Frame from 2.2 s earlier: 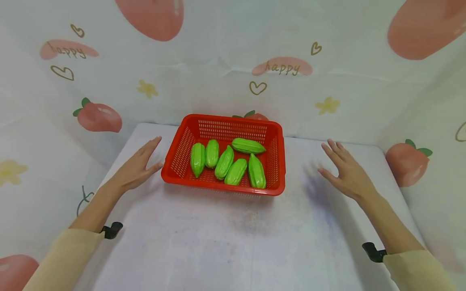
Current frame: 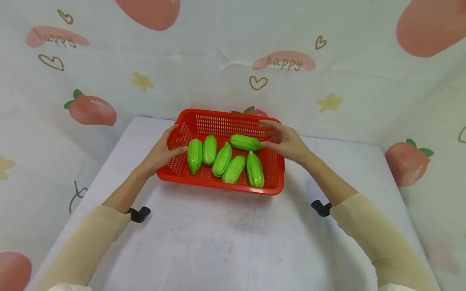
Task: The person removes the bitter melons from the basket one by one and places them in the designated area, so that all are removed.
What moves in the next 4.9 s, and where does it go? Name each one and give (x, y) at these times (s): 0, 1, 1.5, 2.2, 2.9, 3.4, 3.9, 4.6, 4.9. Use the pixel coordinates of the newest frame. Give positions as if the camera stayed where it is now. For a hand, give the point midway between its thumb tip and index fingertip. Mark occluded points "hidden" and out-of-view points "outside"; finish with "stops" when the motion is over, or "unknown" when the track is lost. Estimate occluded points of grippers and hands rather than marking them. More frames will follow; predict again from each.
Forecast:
green bitter melon: (246, 143) (246, 143) (246, 143) (245, 144) (244, 145) (242, 142) (238, 137) (246, 133) (257, 131)
right hand: (259, 133) (245, 134) (240, 134) (241, 135) (239, 143) (238, 138) (233, 132) (243, 128) (255, 126)

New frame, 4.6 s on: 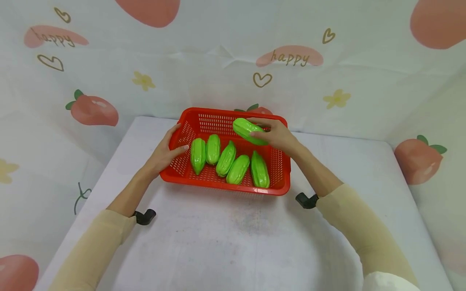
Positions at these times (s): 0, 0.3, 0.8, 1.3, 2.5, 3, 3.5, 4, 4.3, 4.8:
green bitter melon: (250, 132) (261, 130) (280, 129) (296, 130) (308, 138) (311, 140) stops
right hand: (247, 127) (259, 125) (277, 125) (295, 124) (310, 133) (313, 134) (314, 136) (314, 137) (315, 136) (322, 135)

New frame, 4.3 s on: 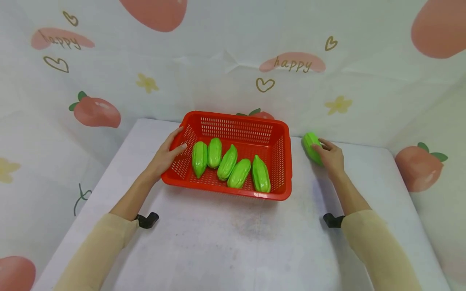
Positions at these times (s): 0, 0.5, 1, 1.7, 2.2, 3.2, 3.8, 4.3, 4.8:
right hand: (316, 141) (323, 141) (327, 141) (317, 150) (311, 154) (285, 155) (269, 156) (258, 159) (252, 159)

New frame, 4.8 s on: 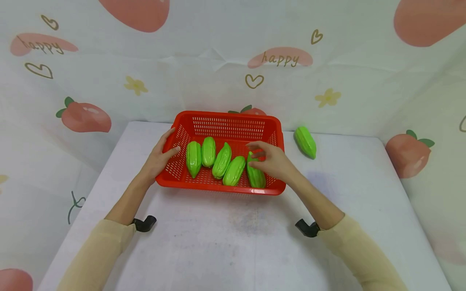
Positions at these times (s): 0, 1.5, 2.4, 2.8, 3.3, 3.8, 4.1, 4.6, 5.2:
green bitter melon: (234, 171) (233, 170) (232, 170) (233, 169) (233, 163) (233, 157) (237, 155) (247, 153) (263, 145)
right hand: (245, 156) (229, 164) (224, 164) (225, 163) (224, 157) (226, 151) (231, 148) (241, 145) (259, 137)

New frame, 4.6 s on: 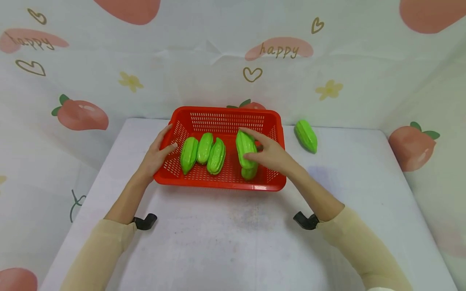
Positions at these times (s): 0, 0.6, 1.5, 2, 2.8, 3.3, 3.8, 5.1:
green bitter melon: (246, 150) (261, 141) (295, 134) (310, 135) (322, 130) (325, 127) (326, 132) (321, 138)
right hand: (239, 142) (258, 133) (294, 127) (308, 130) (323, 124) (327, 121) (329, 126) (324, 133)

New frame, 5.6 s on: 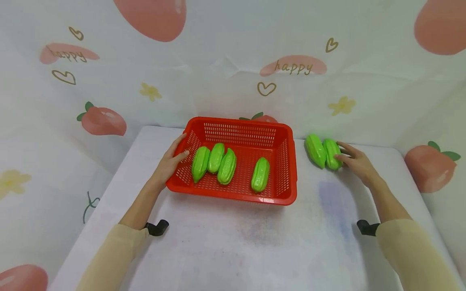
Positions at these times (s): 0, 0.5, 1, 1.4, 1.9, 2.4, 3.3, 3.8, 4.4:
right hand: (337, 148) (336, 148) (340, 148) (345, 148) (345, 151) (330, 152) (312, 158) (296, 160) (279, 161)

